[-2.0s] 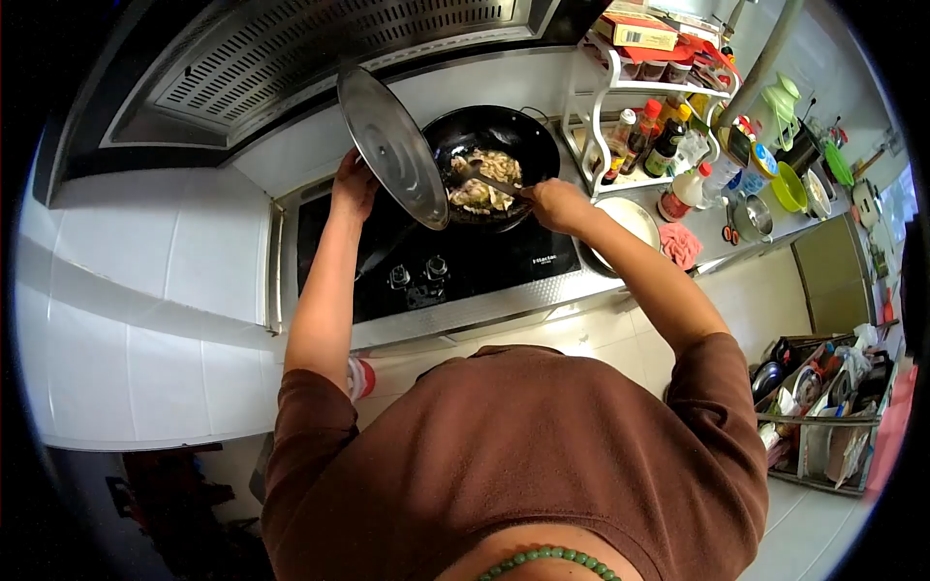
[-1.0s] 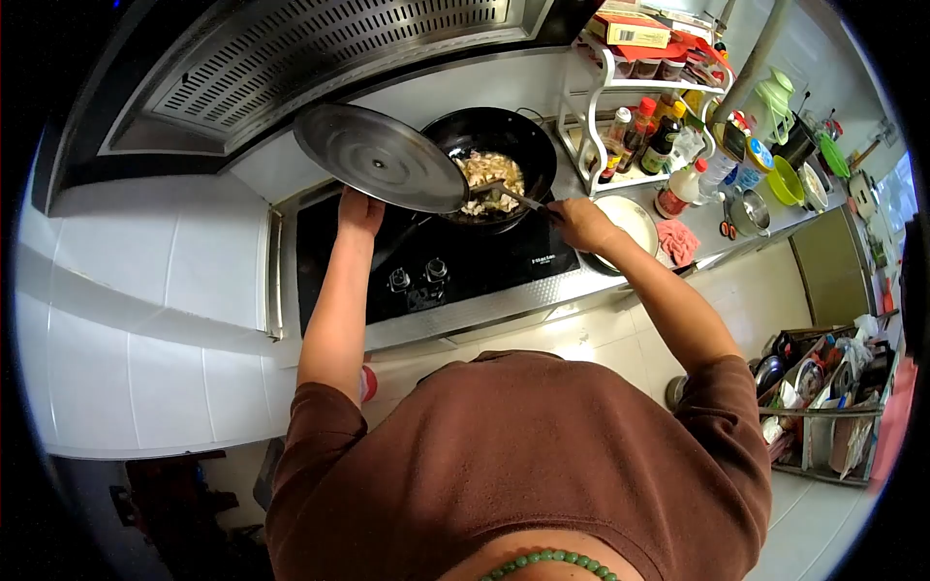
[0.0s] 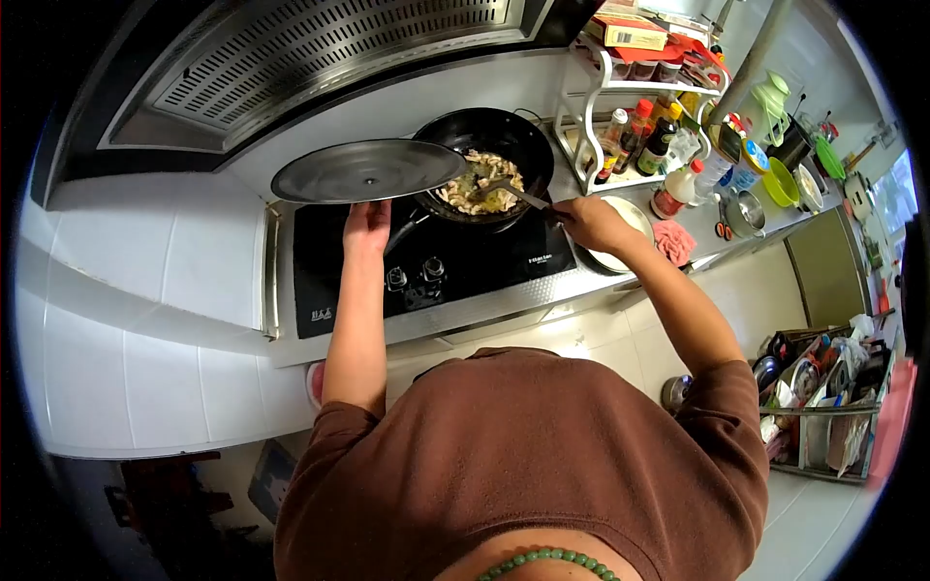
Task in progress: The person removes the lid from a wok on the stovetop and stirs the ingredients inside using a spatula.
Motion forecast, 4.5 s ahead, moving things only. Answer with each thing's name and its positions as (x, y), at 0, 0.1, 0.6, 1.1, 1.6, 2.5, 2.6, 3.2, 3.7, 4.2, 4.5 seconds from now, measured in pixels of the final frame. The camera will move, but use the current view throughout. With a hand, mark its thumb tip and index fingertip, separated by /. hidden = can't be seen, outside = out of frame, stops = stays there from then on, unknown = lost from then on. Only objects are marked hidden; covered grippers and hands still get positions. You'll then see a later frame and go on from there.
round metal wok lid: (369, 170) (370, 171) (377, 168) (369, 164) (370, 167) (377, 163) (376, 165) (375, 167) (374, 171) (374, 185) (371, 192)
metal spatula with wooden handle: (530, 199) (539, 199) (545, 202) (524, 169) (487, 193) (530, 204) (522, 200) (528, 170) (499, 205) (501, 195) (498, 202)
left hand: (361, 191)/(362, 182) (360, 192)/(366, 183) (366, 188)/(370, 179) (358, 187)/(362, 176) (361, 189)/(364, 179) (367, 184)/(370, 174) (367, 185)/(371, 175) (367, 187)/(369, 178) (367, 194)/(370, 183) (366, 208)/(368, 197) (363, 213)/(366, 203)
right hand: (569, 222)/(555, 213) (582, 221)/(567, 213) (583, 221)/(577, 219) (550, 194)/(546, 185) (504, 208)/(496, 196) (562, 216)/(559, 215) (557, 215)/(552, 212) (553, 201)/(550, 183) (533, 238)/(528, 222) (527, 226)/(525, 210) (526, 229)/(520, 214)

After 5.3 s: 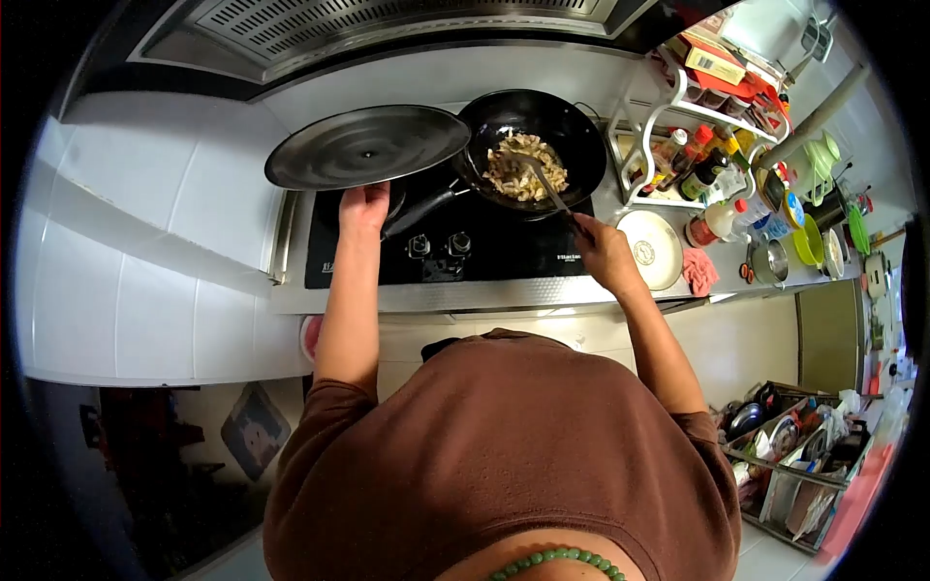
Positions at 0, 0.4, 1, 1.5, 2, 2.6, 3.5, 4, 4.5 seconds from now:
round metal wok lid: (368, 148) (347, 162) (352, 185) (358, 187) (349, 192) (351, 188) stops
metal spatula with wooden handle: (554, 195) (515, 181) (446, 180) (439, 175) (436, 173) (439, 172) (455, 172) (514, 183) (560, 187)
left hand: (351, 169)/(359, 157) (333, 178)/(341, 167) (331, 198)/(341, 186) (335, 203)/(344, 190) (322, 194)/(335, 177) (316, 239)/(341, 219) (322, 209)/(357, 198) (428, 182)/(431, 172) (457, 187)/(451, 166)
right hand: (580, 237)/(578, 217) (509, 209)/(515, 209) (426, 183)/(419, 188) (418, 173)/(412, 178) (409, 174)/(400, 177) (407, 174)/(400, 176) (428, 174)/(412, 178) (528, 194)/(507, 193) (576, 205)/(570, 209)

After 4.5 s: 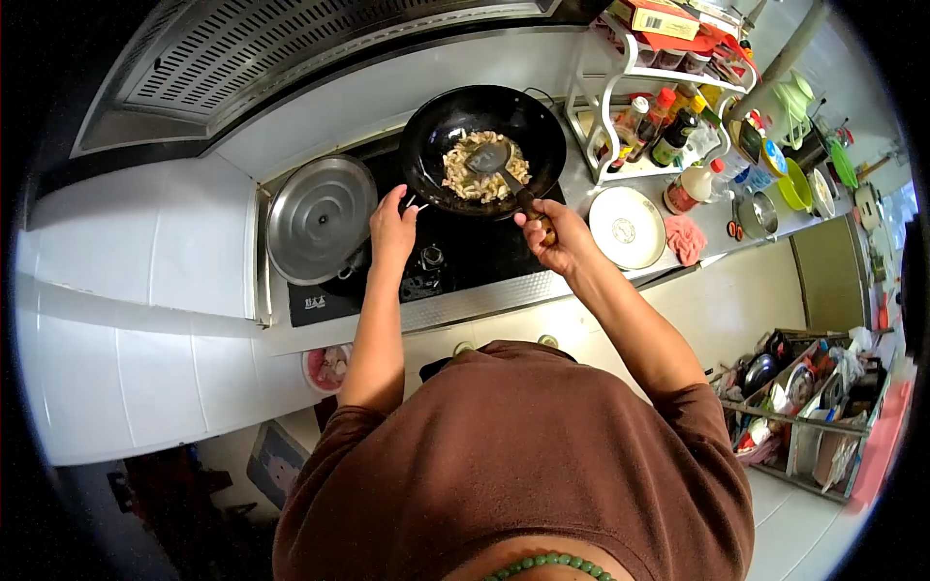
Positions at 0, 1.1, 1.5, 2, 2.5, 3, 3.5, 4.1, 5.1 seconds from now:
metal spatula with wooden handle: (516, 187) (528, 196) (511, 181) (500, 197) (526, 199) (499, 162) (505, 200) (490, 171) (511, 172)
left hand: (412, 206)/(403, 185) (406, 217)/(404, 194) (444, 215)/(442, 196) (522, 218)/(541, 223) (547, 214)/(565, 216) (515, 175)/(531, 176) (533, 215)/(549, 214) (508, 179)/(521, 178) (533, 190)/(551, 189)
right hand: (536, 203)/(531, 208) (574, 232)/(561, 210) (544, 219)/(537, 197) (535, 235)/(528, 212) (555, 237)/(551, 221) (524, 191)/(519, 174) (542, 229)/(535, 213) (519, 198)/(510, 179) (549, 206)/(540, 186)

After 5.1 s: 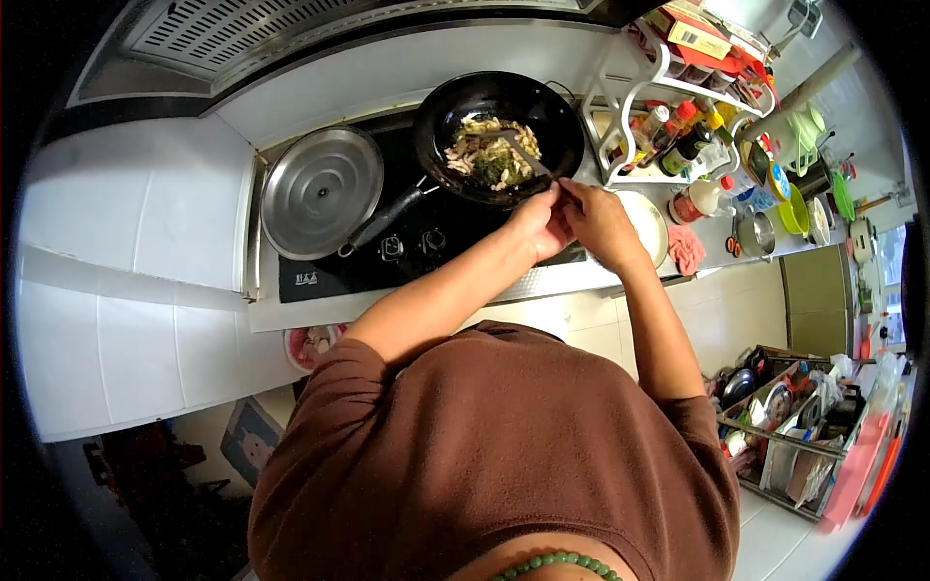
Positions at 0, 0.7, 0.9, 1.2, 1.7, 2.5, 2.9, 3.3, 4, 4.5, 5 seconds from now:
metal spatula with wooden handle: (535, 164) (589, 195) (580, 197) (565, 177) (559, 189) (512, 145) (511, 175) (542, 190) (518, 193) (515, 186) (494, 193)
left hand: (553, 184)/(571, 186) (614, 207)/(640, 218) (600, 211)/(624, 218) (583, 200)/(602, 204) (575, 209)/(590, 219) (523, 162)/(543, 163) (534, 196)/(554, 193) (567, 212)/(587, 217) (539, 218)/(556, 231) (524, 212)/(542, 219) (504, 217)/(522, 223)
right hand: (573, 203)/(564, 181) (634, 231)/(624, 217) (623, 235)/(617, 223) (603, 218)/(595, 195) (590, 232)/(588, 211) (538, 180)/(534, 159) (551, 209)/(539, 189) (588, 234)/(580, 209) (543, 246)/(545, 223) (528, 236)/(534, 215) (506, 238)/(509, 218)

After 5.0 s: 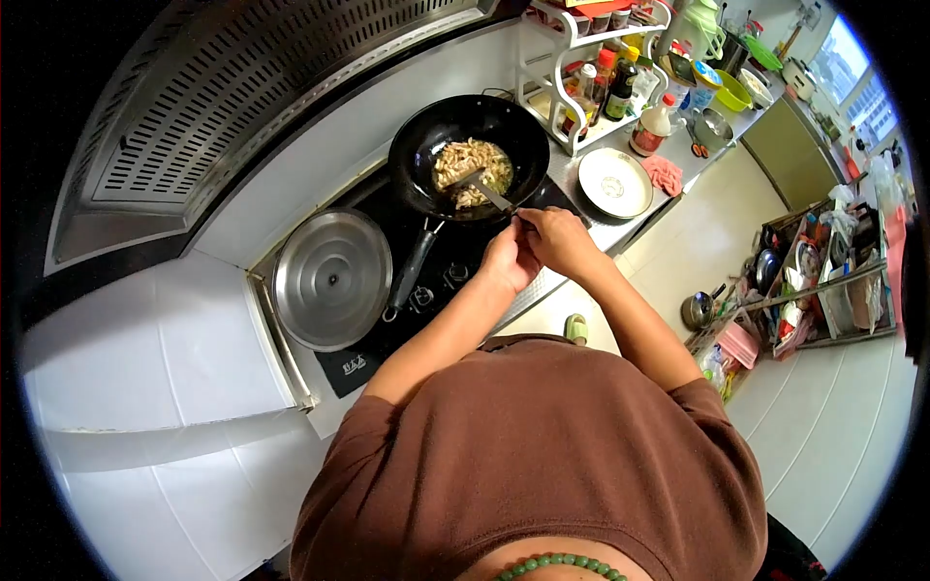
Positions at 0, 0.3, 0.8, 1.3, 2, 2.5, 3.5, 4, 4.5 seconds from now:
metal spatula with wooden handle: (498, 200) (499, 208) (499, 182) (494, 172) (512, 186) (518, 210) (530, 220) (509, 206) (499, 198)
left hand: (515, 218)/(532, 215) (517, 227)/(533, 222) (512, 202)/(532, 200) (503, 189)/(524, 186) (521, 203)/(538, 201) (532, 229)/(550, 227) (551, 227)/(574, 232) (530, 219)/(549, 219) (514, 217)/(533, 213)
right hand: (531, 231)/(523, 215) (532, 237)/(525, 230) (532, 218)/(522, 201) (521, 201)/(513, 187) (539, 219)/(529, 201) (551, 245)/(546, 229) (570, 236)/(565, 235) (547, 230)/(539, 216) (531, 227)/(526, 211)

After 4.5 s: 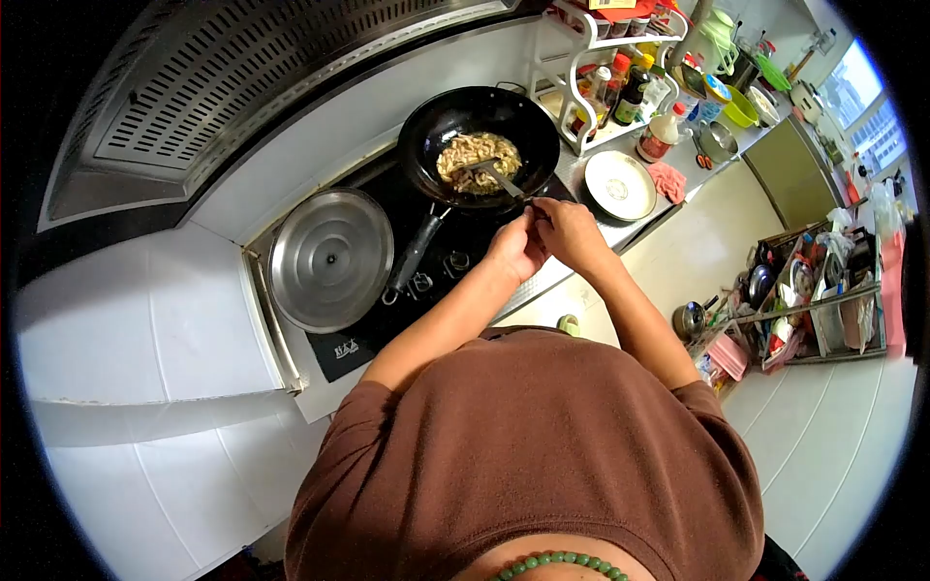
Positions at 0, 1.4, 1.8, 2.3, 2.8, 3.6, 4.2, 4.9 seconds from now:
metal spatula with wooden handle: (510, 187) (515, 199) (525, 205) (554, 194) (545, 197) (490, 201) stops
left hand: (522, 209)/(541, 206) (529, 224)/(547, 223) (542, 232)/(557, 232) (565, 221)/(580, 221) (553, 228)/(567, 228) (501, 226)/(517, 227) (494, 232)/(509, 237) (485, 237)/(502, 246)
right hand: (542, 218)/(537, 203) (545, 238)/(542, 218) (557, 246)/(553, 224) (588, 233)/(581, 212) (575, 239)/(570, 215) (514, 243)/(512, 219) (494, 255)/(502, 225) (488, 252)/(491, 239)

